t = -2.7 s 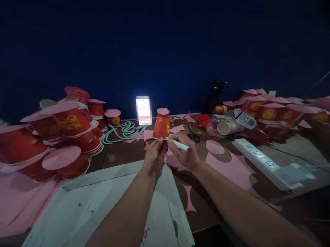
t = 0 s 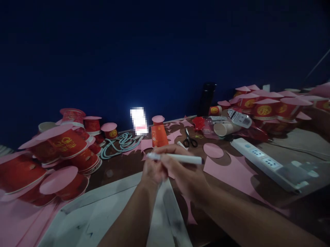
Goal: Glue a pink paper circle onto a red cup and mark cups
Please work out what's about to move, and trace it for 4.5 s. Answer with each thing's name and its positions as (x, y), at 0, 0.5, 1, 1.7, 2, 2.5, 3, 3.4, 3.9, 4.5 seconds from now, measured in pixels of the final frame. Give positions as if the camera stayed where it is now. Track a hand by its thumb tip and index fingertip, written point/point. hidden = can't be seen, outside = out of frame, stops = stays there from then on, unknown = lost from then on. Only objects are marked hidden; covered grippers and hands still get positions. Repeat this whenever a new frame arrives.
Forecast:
white marker pen: (175, 158) hidden hidden (172, 151) (172, 151) (172, 150) (172, 150) (171, 150) (171, 151) (175, 149)

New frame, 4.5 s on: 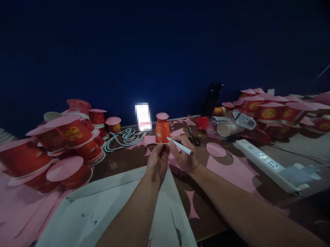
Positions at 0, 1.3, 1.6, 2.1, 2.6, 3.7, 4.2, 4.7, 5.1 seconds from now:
white marker pen: (180, 145) (177, 147) (177, 147) (177, 147) (178, 147) (172, 160) (173, 155) (176, 151) (176, 148)
right hand: (171, 143)/(171, 140) (169, 144)/(168, 142) (169, 144)/(168, 141) (169, 145)/(169, 142) (170, 144)/(169, 141) (163, 156)/(162, 152) (165, 153)/(164, 150) (168, 148)/(167, 145) (168, 147)/(167, 143)

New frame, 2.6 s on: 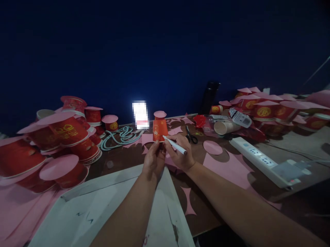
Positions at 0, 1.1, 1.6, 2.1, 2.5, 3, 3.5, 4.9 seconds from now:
white marker pen: (175, 145) (169, 157) (171, 153) (173, 149) stops
right hand: (167, 142)/(166, 139) (160, 153)/(159, 149) (162, 150)/(161, 147) (165, 145)/(164, 143) stops

